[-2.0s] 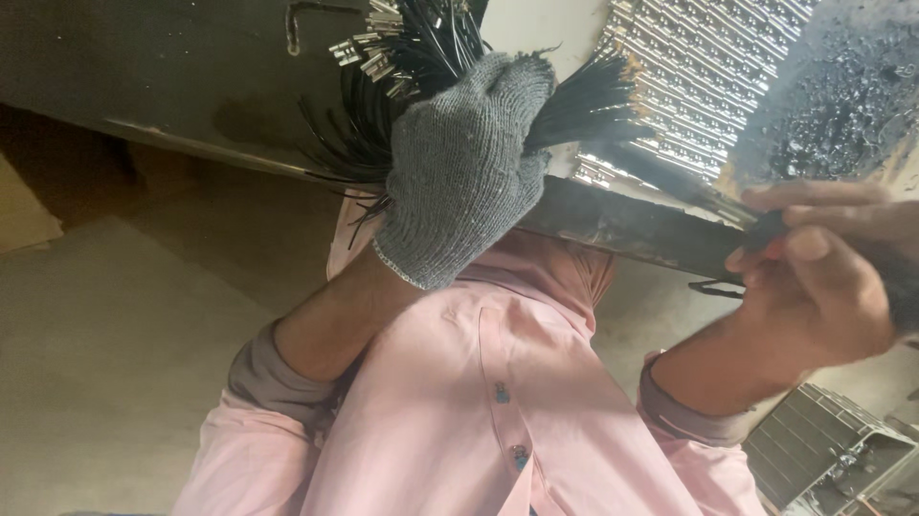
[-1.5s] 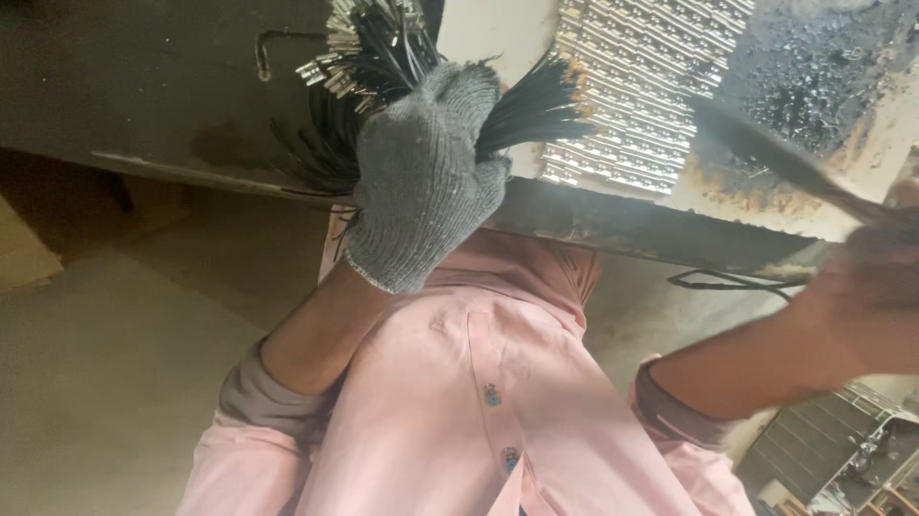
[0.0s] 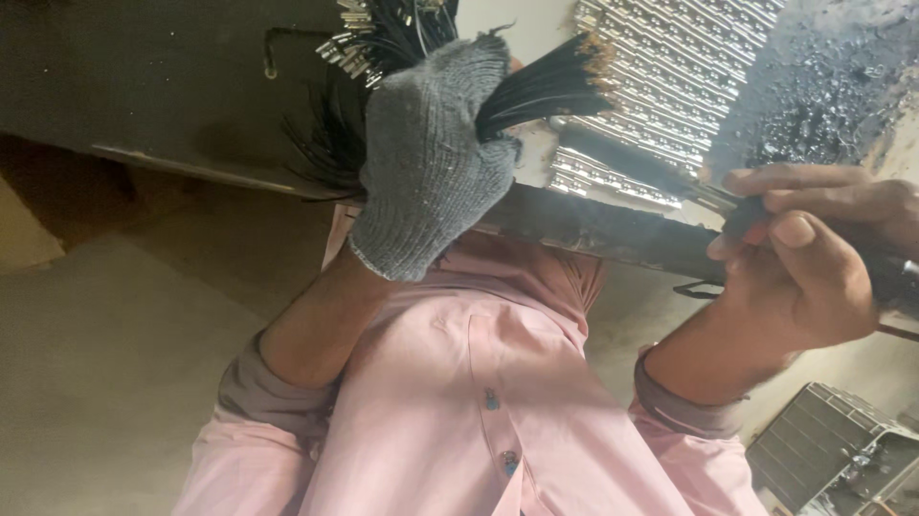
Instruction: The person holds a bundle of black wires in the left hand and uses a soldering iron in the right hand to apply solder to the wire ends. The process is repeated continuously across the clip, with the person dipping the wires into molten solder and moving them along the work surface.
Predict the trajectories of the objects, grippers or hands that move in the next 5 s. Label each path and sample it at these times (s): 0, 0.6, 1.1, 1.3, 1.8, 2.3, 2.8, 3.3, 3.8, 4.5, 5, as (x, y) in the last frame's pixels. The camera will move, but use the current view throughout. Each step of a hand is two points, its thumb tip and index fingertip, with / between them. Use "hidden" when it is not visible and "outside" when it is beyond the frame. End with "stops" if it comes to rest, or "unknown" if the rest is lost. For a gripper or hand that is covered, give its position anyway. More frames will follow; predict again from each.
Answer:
bundle of black wires: (485, 119) (479, 114) (484, 114) (479, 119) (461, 121) (394, 92) (418, 116) (440, 97) (456, 97) (478, 91) (478, 91)
soldering iron: (747, 215) (759, 209) (701, 222) (644, 261) outside (907, 270) (910, 263) (914, 264) (846, 248) (700, 217) (803, 257)
left hand: (517, 108)/(510, 82) (513, 110)/(505, 76) (523, 117)/(498, 34) (517, 125)/(488, 49) (475, 110)/(496, 91) (443, 61)/(432, 45) (484, 92)/(460, 107) (489, 76)/(475, 84) (509, 75)/(502, 70) (511, 90)/(495, 58) (480, 89)/(486, 70)
right hand: (808, 215)/(799, 207) (815, 216)/(805, 209) (712, 205)/(715, 197) (663, 284)/(662, 273) outside outside outside outside (906, 280)/(884, 252) (743, 220)/(752, 192) unknown

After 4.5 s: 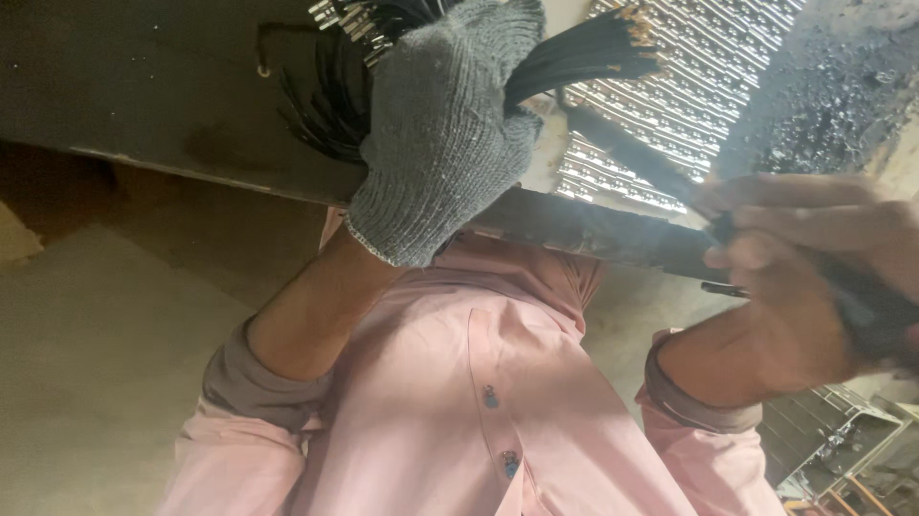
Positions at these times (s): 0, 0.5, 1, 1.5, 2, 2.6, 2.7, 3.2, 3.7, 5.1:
bundle of black wires: (508, 89) (510, 90) (327, 21) (458, 107) (460, 94) (489, 69) (494, 64) (495, 66) (490, 61) (531, 55)
soldering iron: (732, 226) (821, 266) (881, 293) (900, 287) (892, 289) (834, 241) (778, 203) (681, 290) hidden (784, 160)
left hand: (543, 89)/(528, 55) (512, 87)/(520, 68) (366, 51)/(362, 55) (521, 94)/(501, 113) (525, 72)/(533, 76) (542, 55)/(522, 50) (539, 51)/(519, 44) (528, 64)/(511, 38) (519, 45)/(509, 44) (562, 59)/(520, 47)

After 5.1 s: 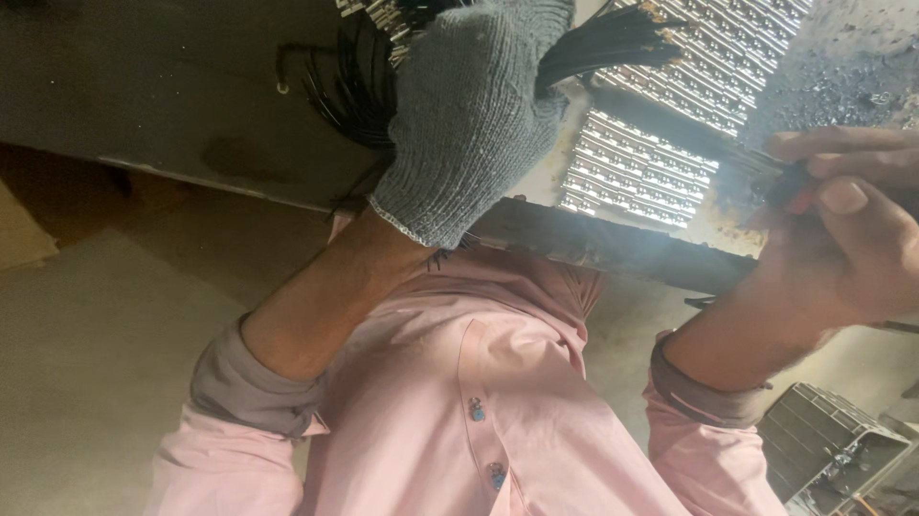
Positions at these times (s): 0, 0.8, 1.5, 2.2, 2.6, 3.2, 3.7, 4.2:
bundle of black wires: (540, 75) (523, 73) (476, 56) (499, 46) (494, 42) (501, 30) (515, 31) (513, 26)
soldering iron: (790, 181) outside (896, 313) (820, 214) (821, 203) (816, 177) (790, 145) (896, 156)
left hand: (571, 79)/(530, 67) (547, 59)/(552, 49) (512, 42)/(506, 31) (565, 34)/(549, 15) (562, 34)/(549, 23) (554, 11)/(542, 12) (541, 39)/(529, 6) (536, 34)/(528, 3)
right hand: (844, 194)/(819, 182) outside outside (887, 234)/(857, 227) (872, 217)/(860, 216) (859, 188)/(853, 197) (845, 148)/(855, 135) outside/(900, 173)

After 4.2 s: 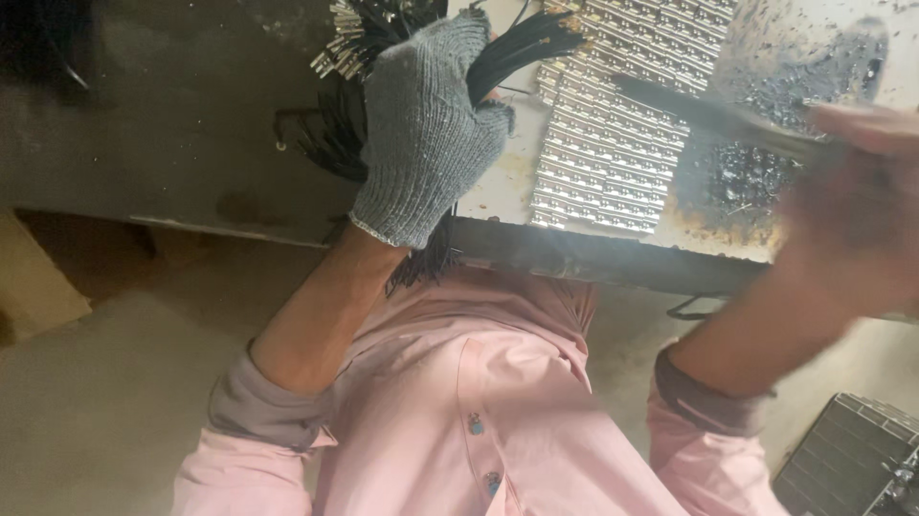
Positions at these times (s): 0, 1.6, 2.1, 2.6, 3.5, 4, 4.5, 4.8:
bundle of black wires: (475, 82) (431, 59) (473, 41) (441, 42) (383, 43) (380, 54) (447, 55) (479, 28)
soldering iron: (826, 155) (892, 282) (748, 139) (716, 131) (899, 298) (883, 272) (870, 237) (784, 158)
left hand: (495, 86)/(485, 64) (489, 64)/(480, 62) (522, 13)/outside unknown
right hand: (848, 175)/(833, 169) outside/(903, 283) (804, 143)/(790, 137) (772, 122)/(755, 128) outside outside outside/(893, 229) (850, 170)/(830, 159)

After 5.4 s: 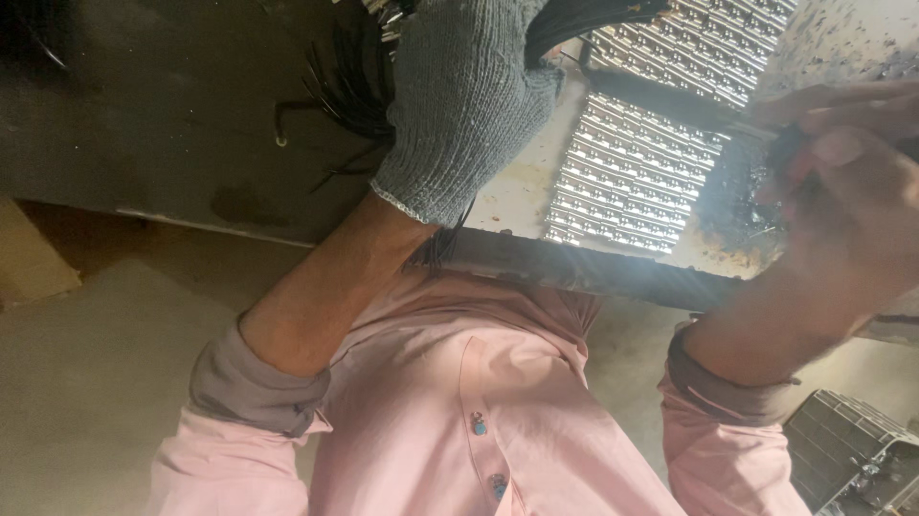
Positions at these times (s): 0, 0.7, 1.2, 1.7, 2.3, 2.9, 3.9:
bundle of black wires: (531, 43) (518, 45) (441, 108) (327, 139) (479, 55) (535, 12) (549, 4)
soldering iron: (790, 143) (908, 290) (888, 333) (903, 299) (911, 272) (823, 164) (917, 133)
left hand: (567, 38)/outside (543, 57)/(541, 39) (454, 104)/(473, 80) (388, 37)/(391, 35) (534, 31)/(535, 35) outside (559, 5)/outside
right hand: (839, 125)/(813, 118) outside/(916, 322) outside/(903, 342) outside outside (891, 188)/(855, 185) outside/(916, 147)

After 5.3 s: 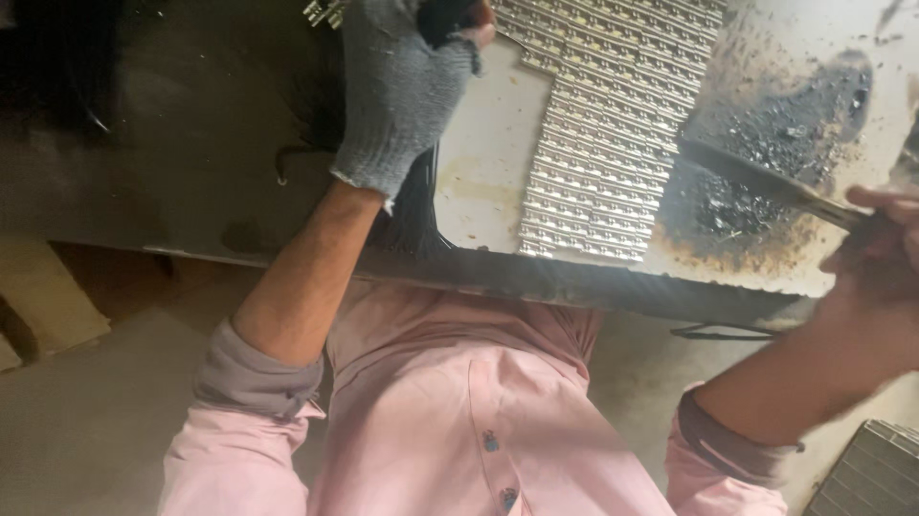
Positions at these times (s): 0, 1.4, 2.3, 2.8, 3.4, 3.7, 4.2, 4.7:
bundle of black wires: (438, 26) (453, 27) (427, 53) (478, 34) (482, 37) (481, 35) (252, 127) (420, 197)
soldering iron: (869, 226) outside (883, 218) (754, 102) (722, 107) outside (894, 227) (903, 214)
left hand: outside/(492, 5) (482, 19)/(487, 14) (484, 41)/(486, 42) (506, 16)/(496, 18) (499, 23)/(490, 22) (482, 38)/(493, 27) (306, 80)/(314, 79) (452, 177)/(456, 175)
right hand: (911, 242)/(877, 228) outside outside/(880, 225) (835, 89)/(776, 107) (795, 96)/(768, 105) outside outside outside

